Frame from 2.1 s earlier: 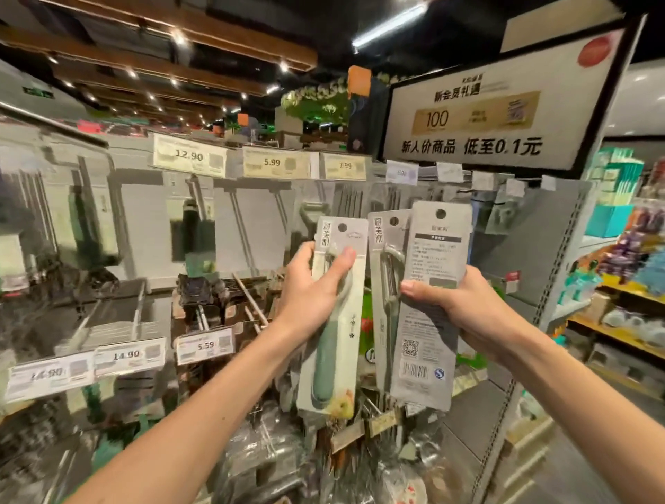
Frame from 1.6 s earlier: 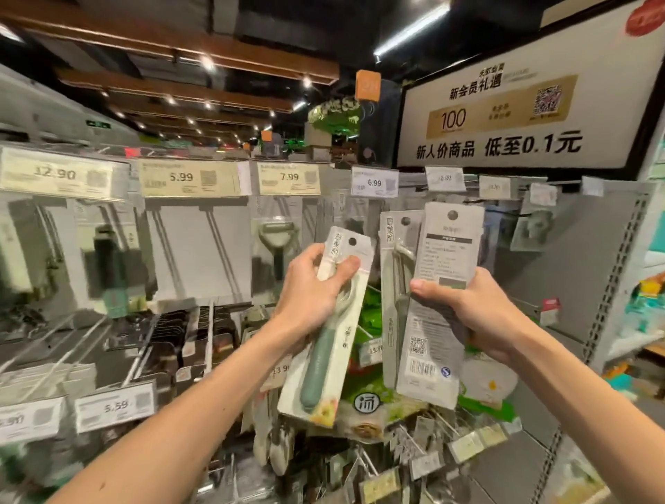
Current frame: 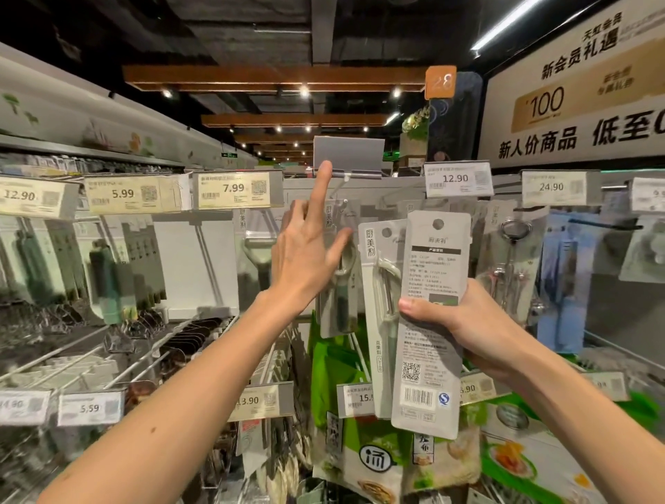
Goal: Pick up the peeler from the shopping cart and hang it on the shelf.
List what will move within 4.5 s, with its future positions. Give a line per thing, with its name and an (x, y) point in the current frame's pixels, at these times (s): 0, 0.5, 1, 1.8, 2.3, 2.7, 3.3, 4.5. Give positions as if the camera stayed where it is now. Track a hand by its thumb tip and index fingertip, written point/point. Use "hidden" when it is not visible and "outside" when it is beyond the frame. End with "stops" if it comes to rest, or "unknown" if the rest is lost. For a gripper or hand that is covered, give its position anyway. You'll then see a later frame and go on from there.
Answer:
light green peeler in card pack: (381, 317) (347, 313) (340, 288) (350, 278) (339, 257) (339, 257) hidden hidden
light green peeler in card pack: (431, 324) (401, 314) (401, 273) (414, 314) (417, 374) (344, 356) (348, 288) (340, 281)
white 6.99 flip-up price tag: (349, 156) (349, 178) (348, 154) (349, 153) (346, 191) (346, 191) (350, 156) (350, 189)
left hand: (350, 226)/(319, 161) (326, 234)/(319, 176) (344, 218)/(319, 149) (354, 230)/(311, 155) (374, 312)/(366, 292) (332, 284)/(331, 273) (334, 211)/(320, 145) (293, 292)/(290, 296)
right hand: (404, 308)/(394, 289) (370, 301)/(363, 282) (376, 236)/(366, 233) (416, 248)/(377, 270) (365, 350)/(393, 320) (339, 359)/(365, 282) (338, 279)/(362, 221) (346, 322)/(352, 314)

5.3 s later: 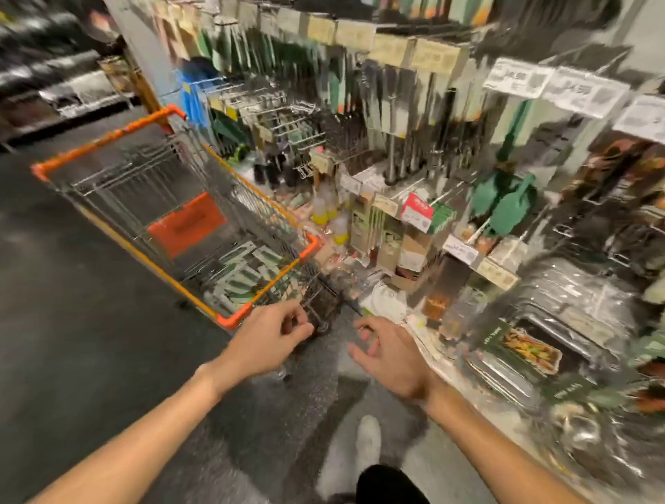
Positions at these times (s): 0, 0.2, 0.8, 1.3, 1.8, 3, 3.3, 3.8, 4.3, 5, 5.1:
dark green wide-head peeler on card: hidden hidden (236, 287) (236, 287) (250, 285) (212, 231) (200, 204) (163, 183) (140, 197) (341, 245) (406, 245)
dark green wide-head peeler on card: hidden hidden (249, 274) (249, 274) (249, 274) (228, 225) (216, 198) (184, 171) (165, 192) (391, 286) (471, 282)
dark green wide-head peeler on card: hidden hidden (271, 277) (271, 277) (271, 279) (243, 246) (229, 225) (207, 202) (191, 210) (442, 355) (526, 349)
left hand: (314, 324)/(303, 329) (254, 305)/(246, 312) (222, 272)/(221, 273) (233, 272)/(223, 278) (247, 264)/(239, 281) (221, 222)/(224, 226) (210, 200)/(209, 193) (175, 165)/(183, 167) (152, 184)/(170, 175) (375, 239)/(400, 205) (464, 239)/(486, 204)
right hand: (347, 342)/(350, 324) (288, 319)/(292, 307) (251, 263)/(252, 263) (258, 270)/(266, 271) (260, 277)/(268, 273) (237, 239)/(244, 235) (224, 219)/(228, 214) (197, 195)/(199, 185) (178, 184)/(166, 179) (440, 298)/(464, 273) (547, 282)/(557, 255)

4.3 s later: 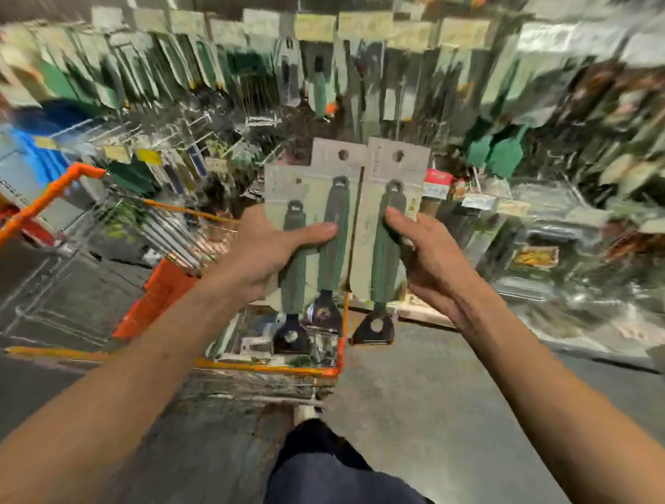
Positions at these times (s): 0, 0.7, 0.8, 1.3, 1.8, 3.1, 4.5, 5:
dark green wide-head peeler on card: (291, 258) (646, 193) outside outside outside outside hidden hidden
dark green wide-head peeler on card: (332, 237) outside outside outside outside outside outside outside
dark green wide-head peeler on card: (388, 241) outside outside outside outside outside outside outside
left hand: (333, 230)/(323, 215) outside outside outside outside outside outside outside
right hand: (379, 215)/(366, 214) outside outside outside outside outside outside outside

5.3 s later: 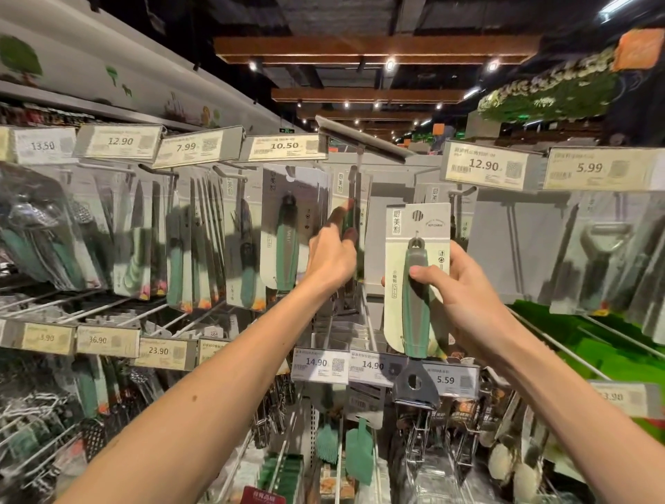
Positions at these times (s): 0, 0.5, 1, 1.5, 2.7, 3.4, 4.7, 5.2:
dark green wide-head peeler on card: (345, 223) (340, 209) hidden hidden hidden hidden hidden hidden
dark green wide-head peeler on card: (417, 301) (380, 309) (352, 265) (349, 243) hidden hidden hidden hidden
left hand: (351, 230)/(347, 224) (393, 309)/(352, 224) (365, 247)/(352, 183) (354, 238)/(346, 228) unknown
right hand: (409, 268)/(407, 244) (378, 271)/(371, 251) (348, 286)/(362, 231) (345, 264)/(364, 232) outside unknown

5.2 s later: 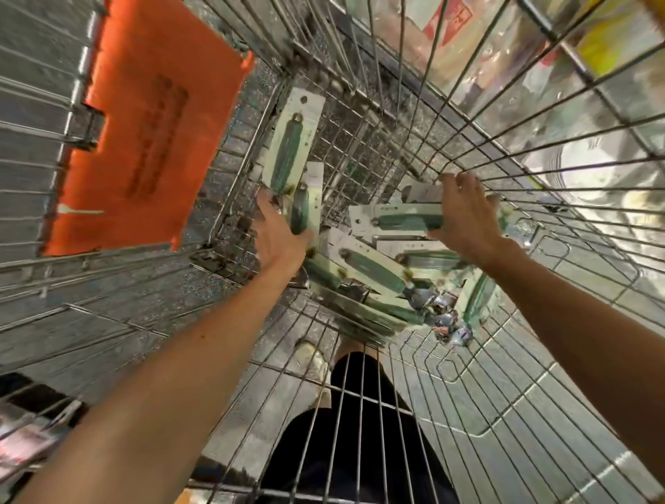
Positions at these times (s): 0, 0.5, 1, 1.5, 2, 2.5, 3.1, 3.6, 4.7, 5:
dark green wide-head peeler on card: (302, 210) (306, 223) (210, 295) hidden hidden hidden hidden hidden hidden hidden
dark green peeler on rounded card: (407, 220) (379, 174) (358, 239) hidden hidden hidden hidden hidden hidden hidden
left hand: (313, 233)/(261, 191) (319, 239)/(293, 229) (243, 335)/(226, 312) unknown
right hand: (429, 234)/(444, 182) (385, 211)/(397, 180) (289, 335)/(318, 273) unknown

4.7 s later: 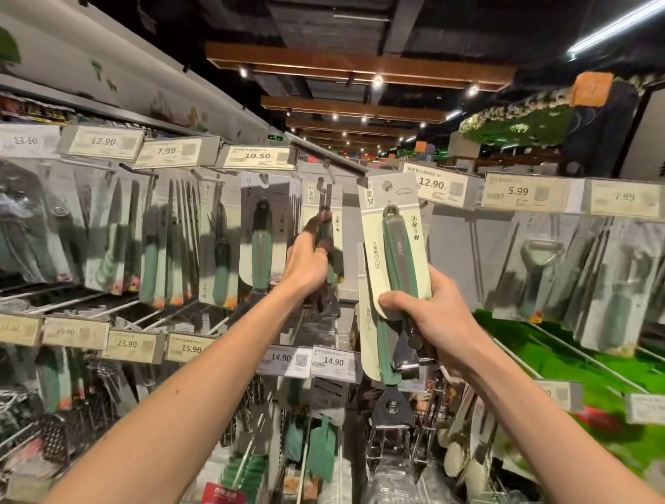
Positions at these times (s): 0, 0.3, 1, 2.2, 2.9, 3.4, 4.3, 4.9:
dark green wide-head peeler on card: (321, 239) (323, 238) (316, 225) hidden hidden hidden hidden hidden
dark green wide-head peeler on card: (382, 335) (388, 338) (331, 344) (317, 245) (319, 235) (319, 235) (319, 235) hidden
dark green peeler on rounded card: (398, 265) (408, 263) (395, 268) (384, 286) (415, 293) (415, 276) (419, 262) hidden
yellow 12.90 flip-up price tag: (436, 185) (436, 185) (436, 185) (436, 185) (436, 185) (446, 153) (443, 184) hidden
left hand: (321, 243)/(327, 216) (335, 261)/(325, 232) (341, 317)/(315, 256) (320, 239)/(319, 237) (423, 232)/(404, 180) (425, 221)/(422, 153) (411, 294)/(387, 297) unknown
right hand: (377, 295)/(388, 270) (387, 293)/(399, 268) (374, 295)/(384, 274) (384, 287)/(394, 268) (416, 257)/(414, 245) (417, 242)/(440, 222) (438, 342)/(442, 337) unknown

